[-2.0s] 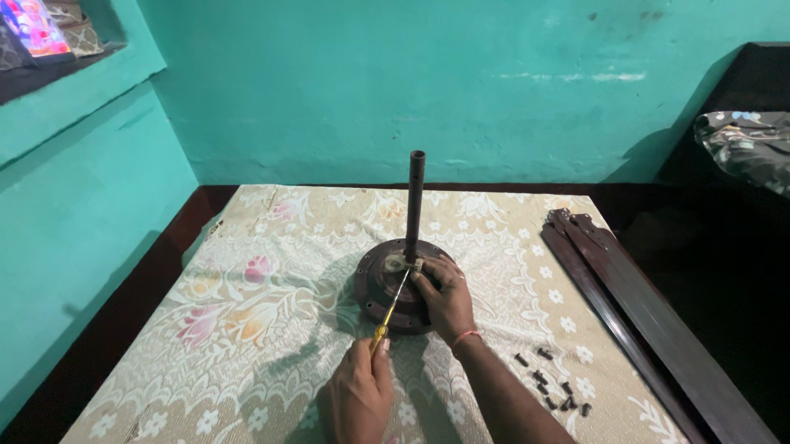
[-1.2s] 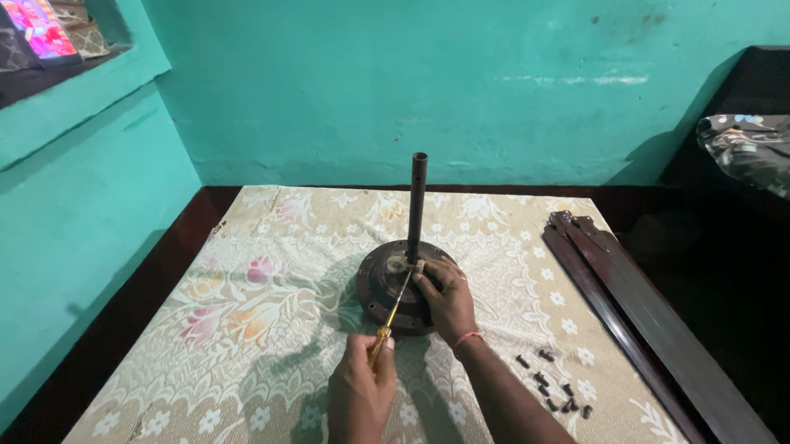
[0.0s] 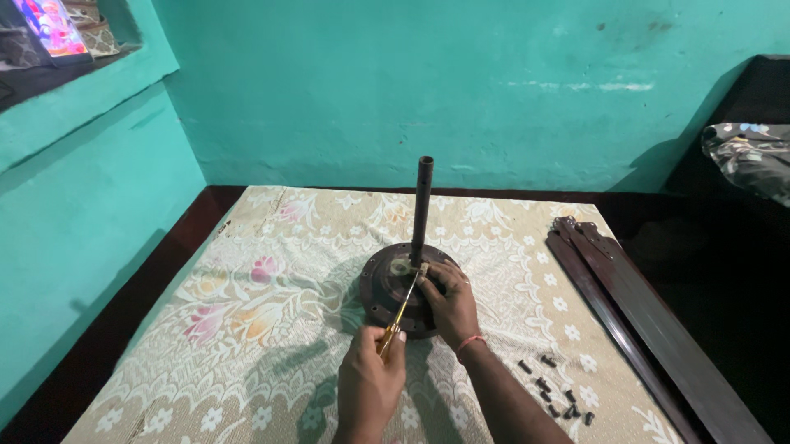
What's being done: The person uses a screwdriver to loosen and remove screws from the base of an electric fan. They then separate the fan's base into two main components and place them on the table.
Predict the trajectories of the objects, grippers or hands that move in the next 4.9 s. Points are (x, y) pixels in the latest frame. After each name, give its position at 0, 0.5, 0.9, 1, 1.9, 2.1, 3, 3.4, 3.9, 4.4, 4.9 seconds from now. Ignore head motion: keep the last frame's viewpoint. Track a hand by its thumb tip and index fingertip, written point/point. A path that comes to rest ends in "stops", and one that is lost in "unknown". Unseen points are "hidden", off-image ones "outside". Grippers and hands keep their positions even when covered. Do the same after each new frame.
left hand: (401, 334)/(386, 340) (387, 360)/(382, 353) (388, 364)/(385, 355) (389, 366)/(387, 359) (393, 361)/(382, 337) (392, 361)/(380, 340) (392, 361)/(380, 339) (393, 358)/(385, 342) (392, 356)/(386, 344) (388, 356)/(377, 333) (389, 359)/(378, 332)

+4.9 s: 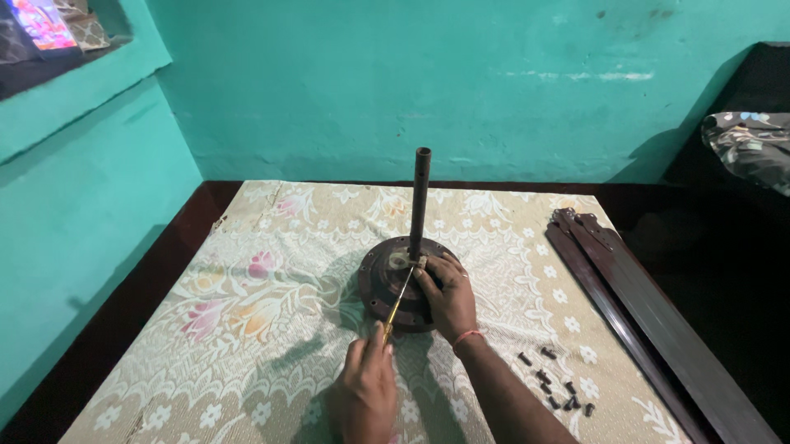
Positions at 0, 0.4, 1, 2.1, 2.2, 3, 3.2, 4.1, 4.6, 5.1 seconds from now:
left hand: (388, 351)/(376, 325) (389, 348)/(378, 322) (389, 338)/(377, 325) (390, 334)/(380, 341) (395, 337)/(381, 336) (392, 331)/(382, 341) (391, 334)/(379, 335) (388, 333)/(377, 335) (387, 333)/(377, 335) (391, 328)/(381, 338)

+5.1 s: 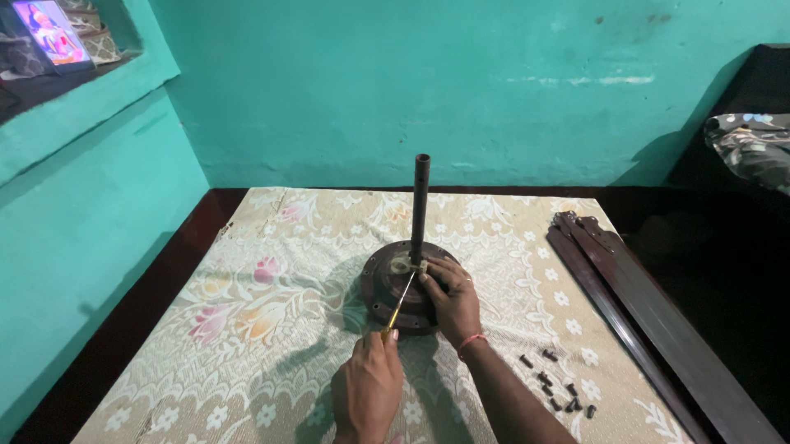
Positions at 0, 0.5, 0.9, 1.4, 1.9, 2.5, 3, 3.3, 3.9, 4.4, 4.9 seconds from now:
left hand: (394, 334)/(384, 344) (389, 331)/(383, 346) (395, 332)/(387, 346) (400, 322)/(391, 346) (402, 331)/(392, 346) (395, 323)/(391, 331) (400, 325)/(393, 341) (399, 332)/(384, 338) (397, 334)/(386, 339) (395, 328)/(384, 328) (395, 350)/(396, 348)

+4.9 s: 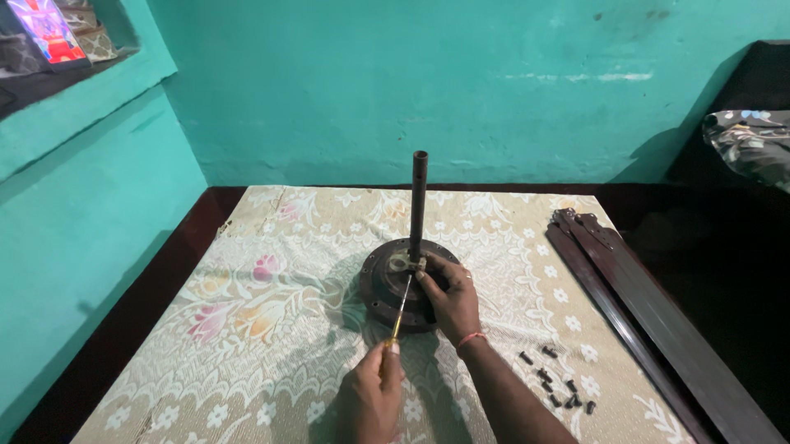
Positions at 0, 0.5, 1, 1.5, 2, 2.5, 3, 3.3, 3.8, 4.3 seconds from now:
yellow-handled screwdriver: (395, 332) (395, 328) (397, 327) (399, 324) (399, 323) (395, 325) (394, 324) (395, 324) (387, 331) (369, 328)
left hand: (394, 347)/(396, 345) (395, 337)/(397, 341) (397, 338)/(398, 337) (401, 327)/(396, 350) (403, 333)/(392, 350) (402, 332)/(388, 344) (403, 330)/(387, 339) (400, 327)/(392, 339) (388, 374)/(372, 341) (370, 378)/(354, 349)

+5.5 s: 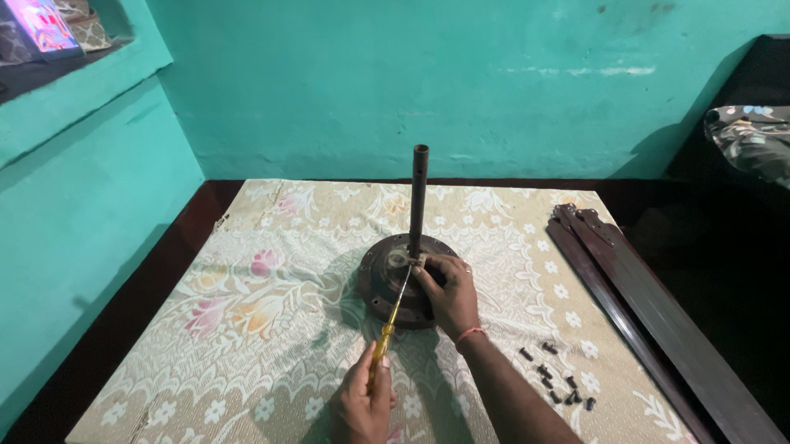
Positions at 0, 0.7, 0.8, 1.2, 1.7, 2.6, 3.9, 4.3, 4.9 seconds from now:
yellow-handled screwdriver: (390, 322) (394, 321) (393, 321) (390, 321) (387, 319) (395, 322) (451, 366) (521, 378) (513, 386)
small beige ring clamp: (407, 259) (407, 260) (406, 259) (407, 260) (406, 260) (406, 261) (482, 301) (550, 329) (548, 337)
left hand: (381, 365)/(372, 341) (390, 363)/(377, 344) (389, 362)/(378, 343) (386, 362)/(371, 332) (371, 347)/(374, 340) (397, 356)/(378, 344) (436, 405)/(424, 394) (503, 414)/(488, 402) (489, 418)/(480, 410)
right hand: (417, 272)/(424, 263) (418, 272)/(421, 258) (419, 272)/(420, 259) (419, 272)/(421, 260) (420, 273)/(423, 259) (419, 273)/(422, 260) (493, 314)/(493, 302) (554, 343)/(551, 334) (556, 352)/(550, 338)

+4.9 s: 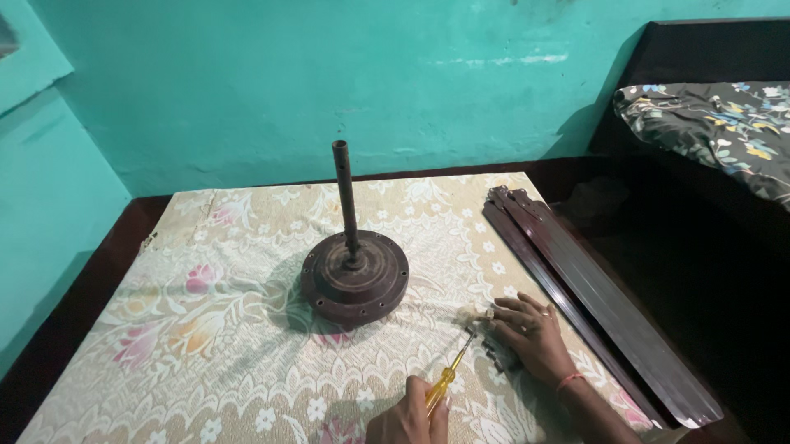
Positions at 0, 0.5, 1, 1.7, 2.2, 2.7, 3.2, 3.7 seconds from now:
yellow-handled screwdriver: (452, 368) (328, 357) (262, 324) (269, 339) (367, 304) (477, 304) (483, 311) (483, 311)
left hand: (438, 401)/(430, 394) (321, 404)/(310, 395) (273, 351)/(255, 334) (275, 362)/(263, 356) (371, 338)/(357, 317) (417, 309)/(390, 283) (358, 302)/(342, 282) (329, 246)/(330, 240)
right hand: (495, 328)/(490, 315) (487, 315)/(487, 295) (359, 257)/(362, 243) (353, 256)/(352, 253) (396, 291)/(382, 306) (481, 292)/(477, 293) (499, 310)/(503, 309) (375, 246)/(374, 246)

